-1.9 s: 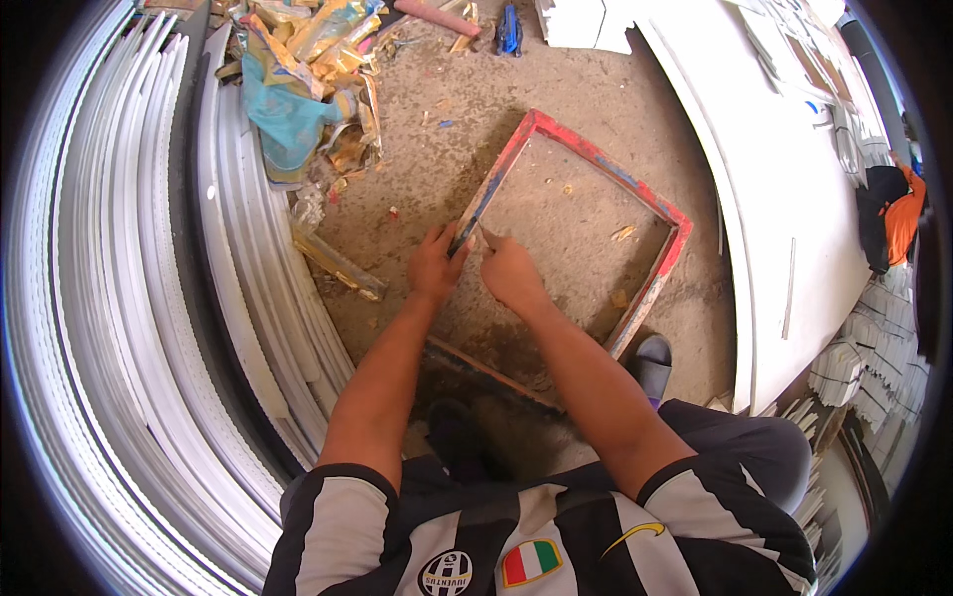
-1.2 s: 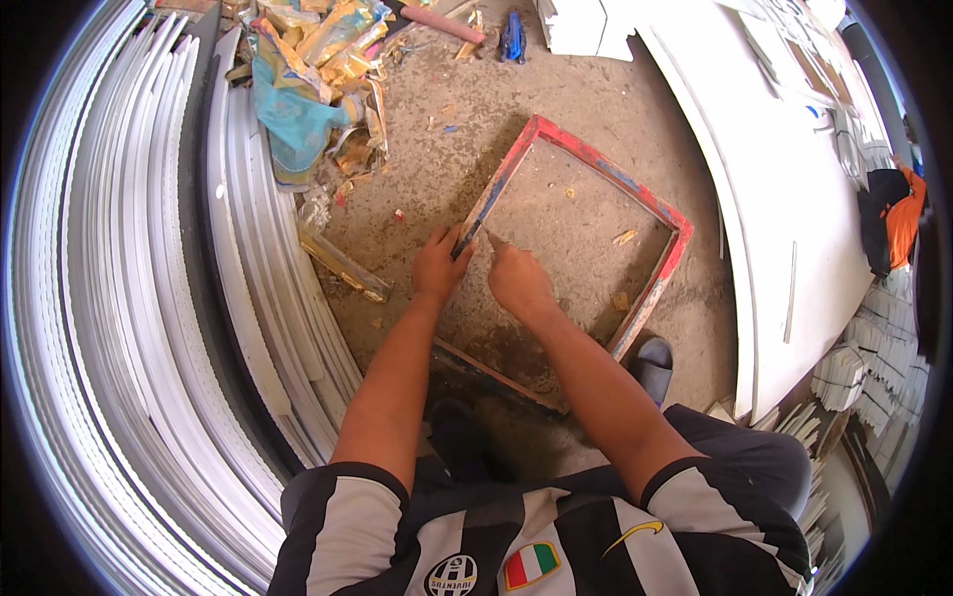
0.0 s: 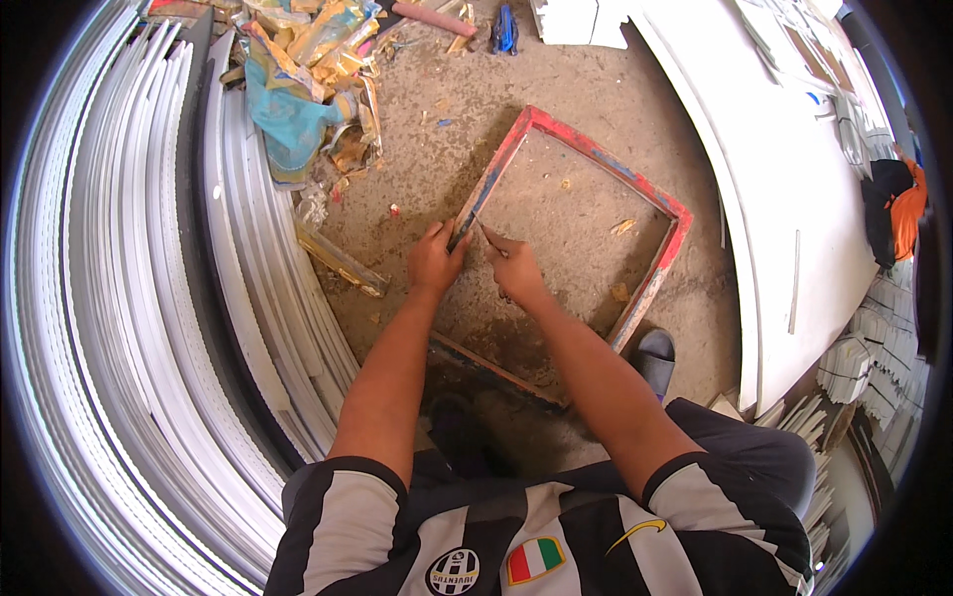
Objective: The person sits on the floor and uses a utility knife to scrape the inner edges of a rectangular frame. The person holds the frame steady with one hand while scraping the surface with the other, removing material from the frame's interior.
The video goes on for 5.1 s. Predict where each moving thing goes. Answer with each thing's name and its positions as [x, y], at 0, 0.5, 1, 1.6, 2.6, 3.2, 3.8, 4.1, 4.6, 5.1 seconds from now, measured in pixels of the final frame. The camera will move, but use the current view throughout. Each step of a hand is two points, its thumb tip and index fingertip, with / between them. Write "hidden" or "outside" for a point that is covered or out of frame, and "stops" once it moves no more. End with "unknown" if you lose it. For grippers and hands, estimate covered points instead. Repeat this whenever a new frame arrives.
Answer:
right hand: [489, 249]/[487, 226] [499, 247]/[489, 229] [496, 249]/[491, 229] [489, 246]/[485, 231] [493, 254]/[487, 234] [492, 254]/[483, 230] [479, 252]/[474, 240] [488, 255]/[485, 241] [490, 247]/[487, 227] [490, 255]/[482, 233]

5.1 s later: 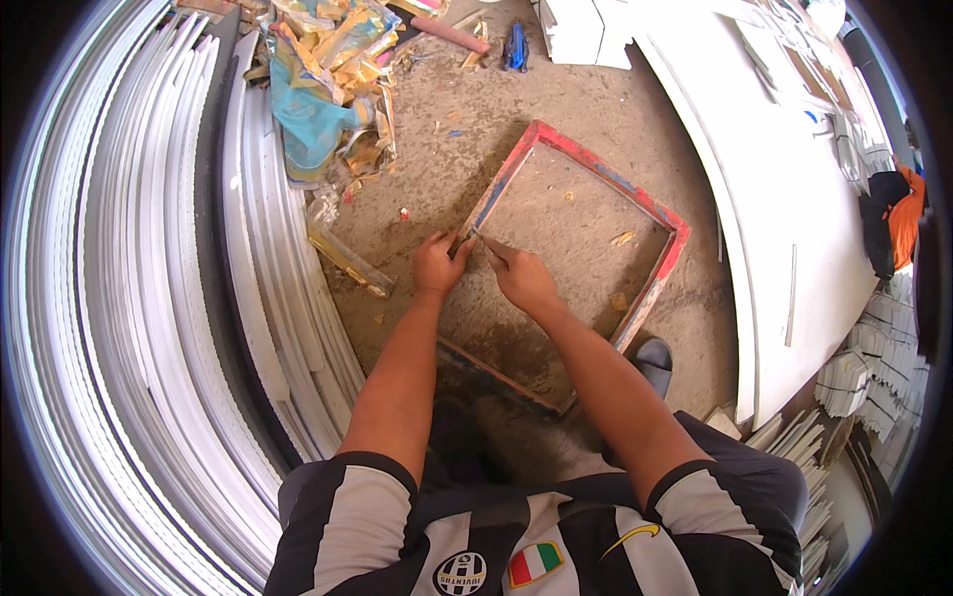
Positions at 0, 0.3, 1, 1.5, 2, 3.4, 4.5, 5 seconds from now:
red and black utility knife: [499, 256] [499, 253] [496, 244] [487, 246] [485, 255] [519, 255] stops
left hand: [473, 240]/[453, 231] [477, 241]/[458, 234] [474, 245]/[460, 234] [475, 250]/[463, 237] [469, 250]/[456, 237] [479, 247]/[462, 239] [479, 254]/[470, 250] [489, 256]/[472, 247]
right hand: [497, 261]/[491, 240] [497, 258]/[491, 239] [499, 251]/[493, 239] [481, 250]/[486, 253] [482, 263]/[483, 245] [515, 261]/[515, 237] [513, 272]/[508, 250] [509, 256]/[504, 241]

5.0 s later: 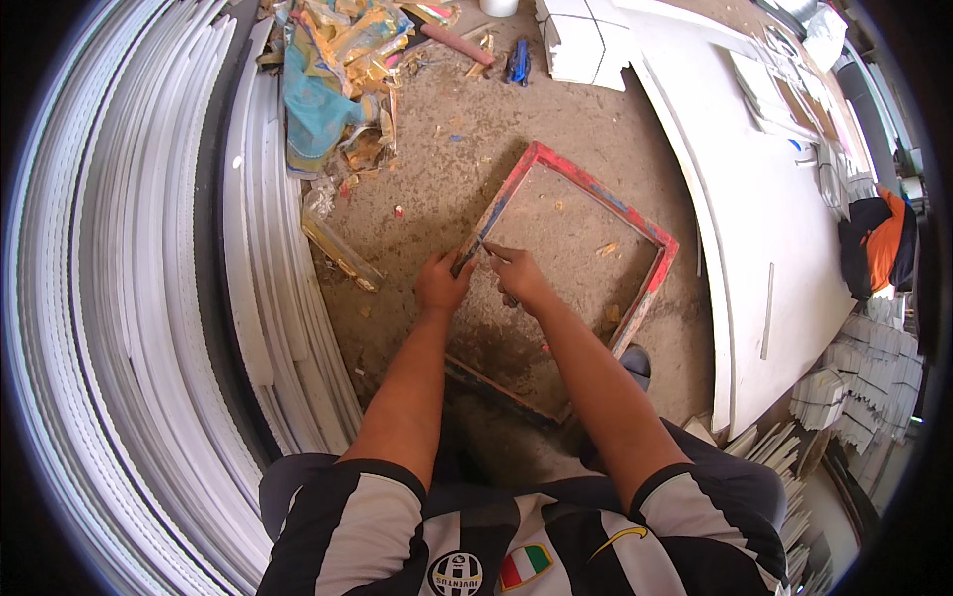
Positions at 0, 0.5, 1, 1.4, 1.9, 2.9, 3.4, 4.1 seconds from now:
right hand: [492, 260]/[487, 246] [494, 274]/[491, 257] [494, 277]/[489, 257] [491, 285]/[487, 261] [491, 282]/[486, 262] [499, 283]/[490, 258] [493, 276]/[487, 260] [496, 283]/[490, 263]

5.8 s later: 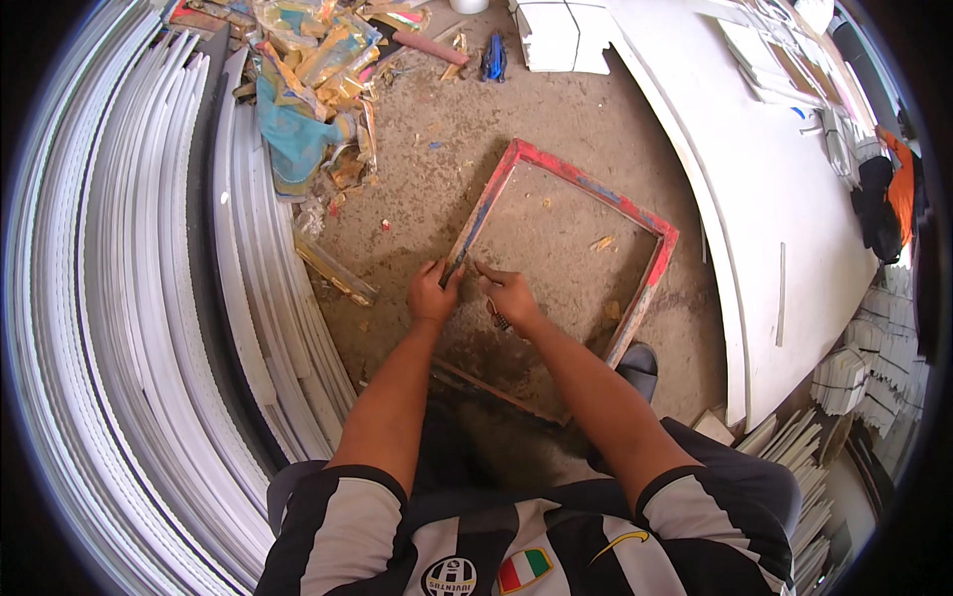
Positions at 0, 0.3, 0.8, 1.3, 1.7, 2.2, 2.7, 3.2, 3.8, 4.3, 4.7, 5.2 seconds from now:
red and black utility knife: [491, 291] [492, 282] [508, 289] [487, 281] [509, 274] [492, 286] [488, 287] [488, 285] [482, 281] [486, 283] [485, 284] [477, 280]
left hand: [461, 270]/[441, 260] [465, 268]/[445, 260] [466, 269]/[445, 256] [451, 295]/[433, 282] [470, 256]/[445, 252] [458, 251]/[448, 249] [456, 253]/[447, 250] [456, 253]/[449, 249] [460, 288]/[444, 269] stops
right hand: [481, 280]/[478, 265] [486, 280]/[484, 260] [501, 266]/[487, 270] [482, 290]/[478, 268] [500, 279]/[502, 257] [488, 293]/[483, 271] [487, 290]/[482, 271] [486, 290]/[481, 270] [486, 296]/[479, 274] [490, 293]/[483, 273] [486, 290]/[482, 274] [483, 293]/[481, 286]

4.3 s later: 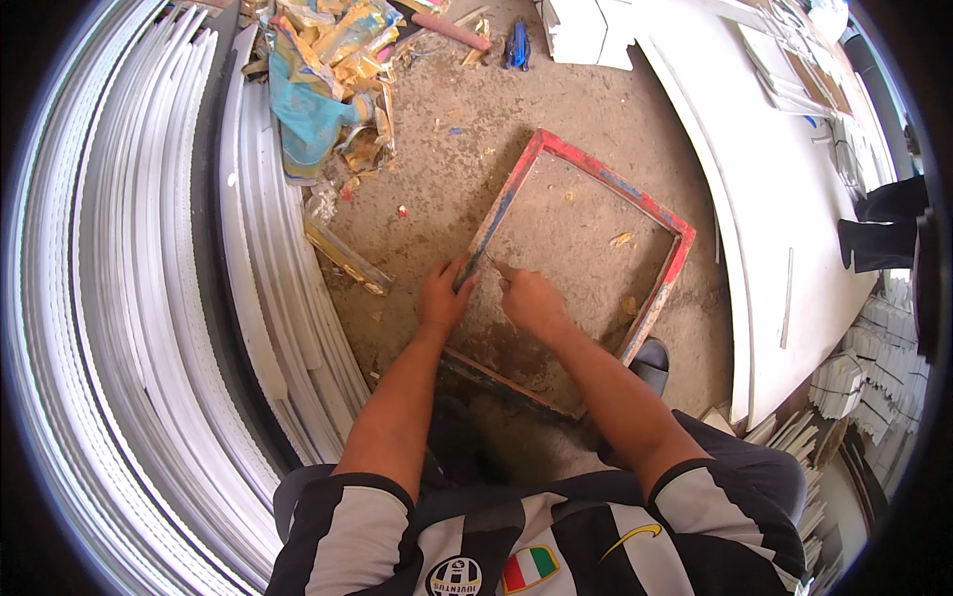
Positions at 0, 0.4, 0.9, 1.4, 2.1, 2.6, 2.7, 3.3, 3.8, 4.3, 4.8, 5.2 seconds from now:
red and black utility knife: [505, 276] [504, 277] [496, 273] [500, 276] [495, 280] [498, 277] [496, 280] [514, 300] [496, 283] [489, 281] [498, 297] [518, 286]
right hand: [509, 286]/[501, 266] [505, 283]/[500, 267] [502, 287]/[500, 279] [502, 283]/[496, 263] [497, 289]/[493, 268] [498, 288]/[491, 270] [496, 288]/[489, 269] [506, 276]/[493, 267] [494, 288]/[489, 269] [487, 289]/[483, 280] [489, 282]/[482, 266] [509, 265]/[497, 253]

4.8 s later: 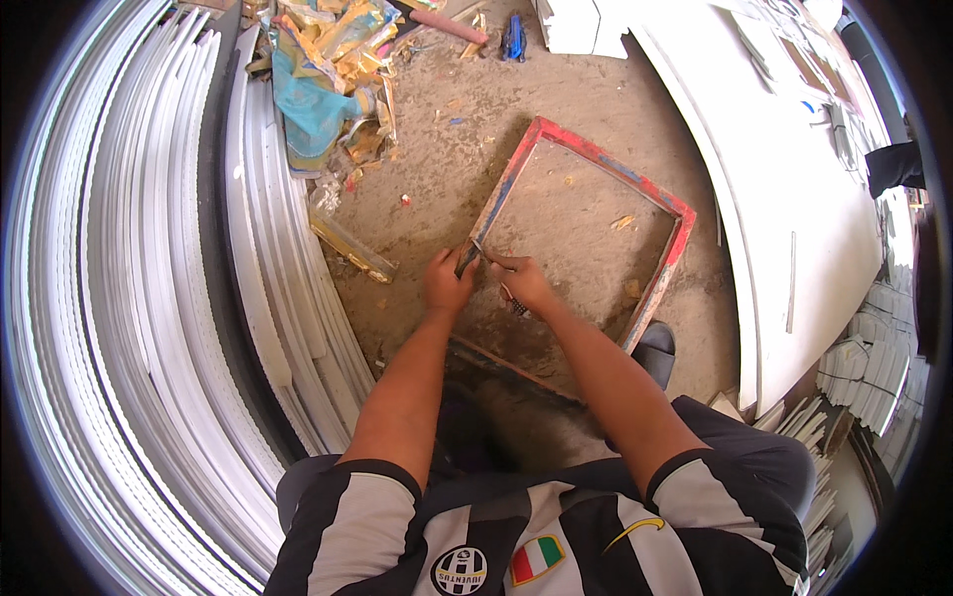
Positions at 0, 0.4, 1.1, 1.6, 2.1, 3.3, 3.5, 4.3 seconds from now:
red and black utility knife: [503, 283] [523, 272] [501, 278] [501, 295] [500, 277] [509, 278] [505, 279] [503, 271]
left hand: [475, 261]/[462, 247] [482, 261]/[464, 248] [476, 268]/[457, 255] [474, 270]/[457, 255] [474, 268]/[453, 253] [474, 280]/[474, 250] [477, 282]/[478, 250] [472, 274]/[458, 251]
right hand: [494, 269]/[487, 253] [513, 251]/[501, 239] [501, 286]/[495, 261] [492, 279]/[488, 267] [497, 282]/[492, 259] [513, 293]/[505, 269] [507, 296]/[498, 272] [502, 281]/[496, 259]

